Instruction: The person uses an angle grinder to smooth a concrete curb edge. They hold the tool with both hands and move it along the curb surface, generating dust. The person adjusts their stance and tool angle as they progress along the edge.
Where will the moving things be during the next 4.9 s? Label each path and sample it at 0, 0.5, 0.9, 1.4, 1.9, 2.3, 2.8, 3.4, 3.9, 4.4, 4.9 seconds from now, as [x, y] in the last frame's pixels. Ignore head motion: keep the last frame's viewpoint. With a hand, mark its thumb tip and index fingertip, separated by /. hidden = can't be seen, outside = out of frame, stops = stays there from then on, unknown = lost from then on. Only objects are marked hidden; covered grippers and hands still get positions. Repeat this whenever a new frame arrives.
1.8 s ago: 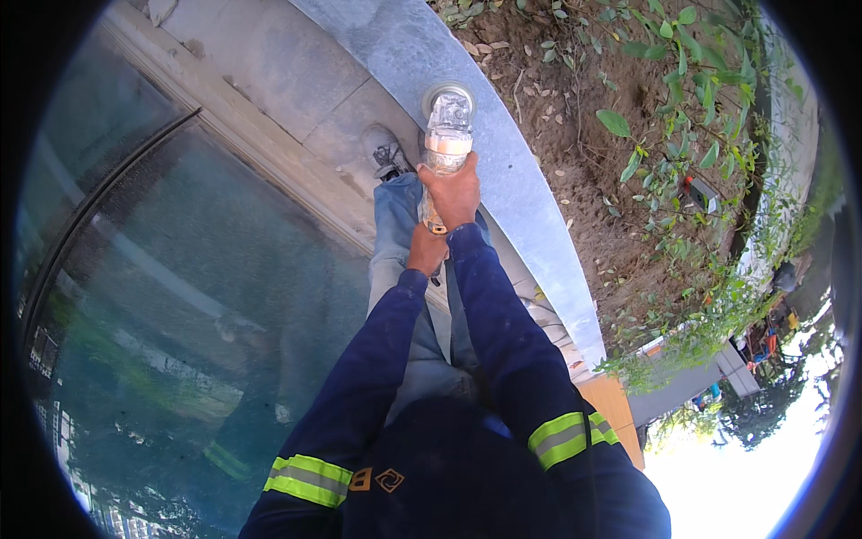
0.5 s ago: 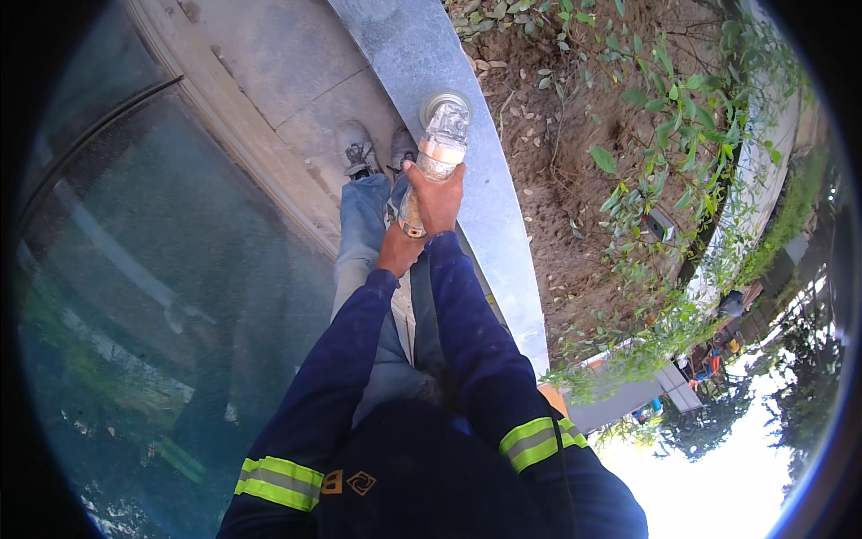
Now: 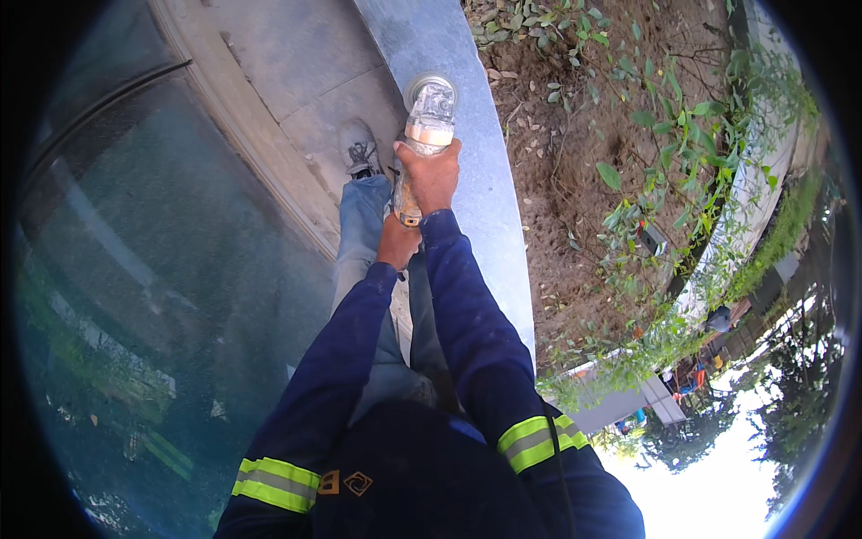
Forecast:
dusty orange angle grinder: [428, 136] [462, 127] [473, 141] [450, 142] [447, 130] [483, 120] [485, 123] [488, 121] [484, 132] [462, 124] [457, 115]
left hand: [428, 223]/[421, 217] [451, 216]/[443, 207] [392, 279]/[358, 240] [379, 286]/[333, 265] [372, 263]/[332, 260] [372, 262]/[333, 260] [369, 258]/[333, 256] [368, 258]/[330, 255] stops
right hand: [397, 145]/[439, 144] [431, 133]/[465, 129] [447, 155]/[483, 147] [429, 161]/[465, 148] [426, 149]/[464, 134] [458, 134]/[494, 123] [459, 136]/[493, 127] [461, 133]/[494, 126] [459, 144]/[494, 135] [440, 142]/[478, 131] [435, 132]/[471, 125]

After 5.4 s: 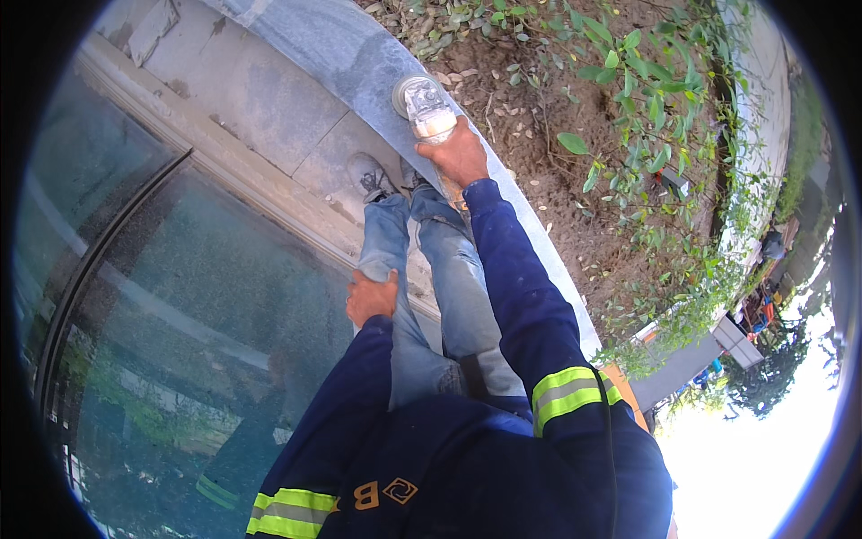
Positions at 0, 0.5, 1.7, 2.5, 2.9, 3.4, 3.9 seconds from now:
dusty orange angle grinder: [435, 125] [433, 124] [451, 125] [430, 111] [447, 109] [450, 115] [451, 123]
right hand: [419, 148]/[453, 126] [418, 147]/[451, 127] [431, 148]/[464, 129] [414, 138]/[447, 114] [429, 131]/[461, 112] [431, 140]/[463, 121] [432, 148]/[464, 129]

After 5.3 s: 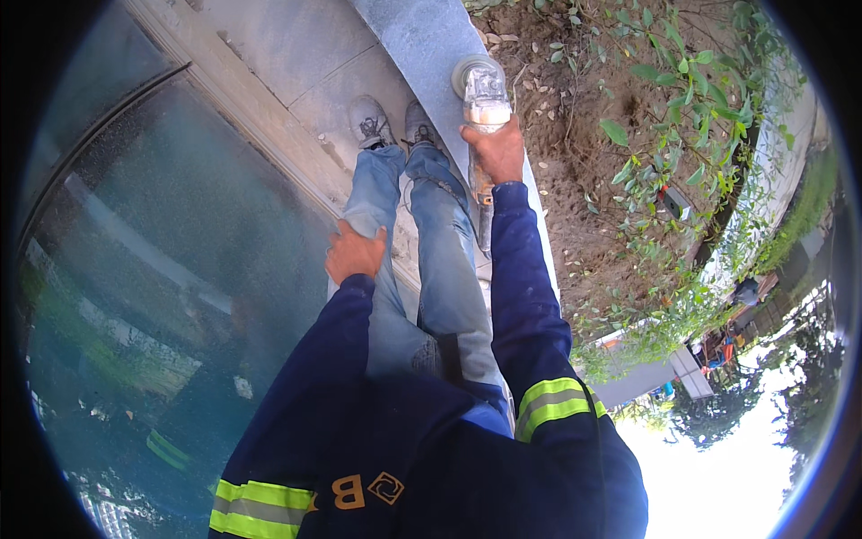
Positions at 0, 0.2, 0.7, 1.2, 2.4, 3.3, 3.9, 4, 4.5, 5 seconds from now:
dusty orange angle grinder: [489, 113] [463, 101] [469, 95] [474, 92] [459, 82] [459, 68] [477, 58] [475, 61] [498, 50] [506, 62]
right hand: [463, 129]/[498, 119] [441, 121]/[480, 109] [446, 114]/[484, 100] [450, 110]/[487, 97] [438, 102]/[477, 85] [438, 91]/[477, 74] [454, 78]/[493, 65] [452, 81]/[490, 68] [469, 66]/[509, 57] [478, 75]/[513, 67]

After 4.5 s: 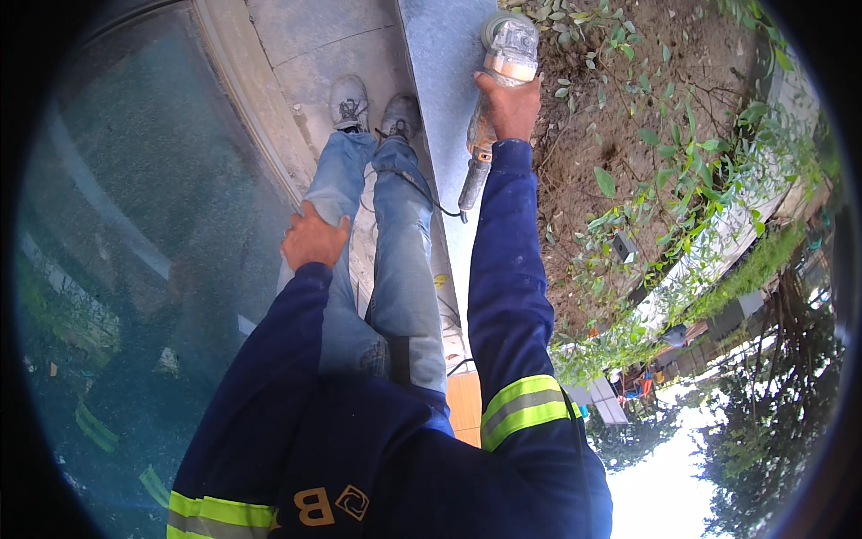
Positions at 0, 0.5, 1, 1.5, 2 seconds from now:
dusty orange angle grinder: [509, 70] [512, 83] [510, 86] [552, 98] [514, 100]
right hand: [477, 77]/[515, 79] [482, 88]/[516, 90] [480, 89]/[512, 88] [521, 93]/[542, 90] [483, 102]/[512, 102]

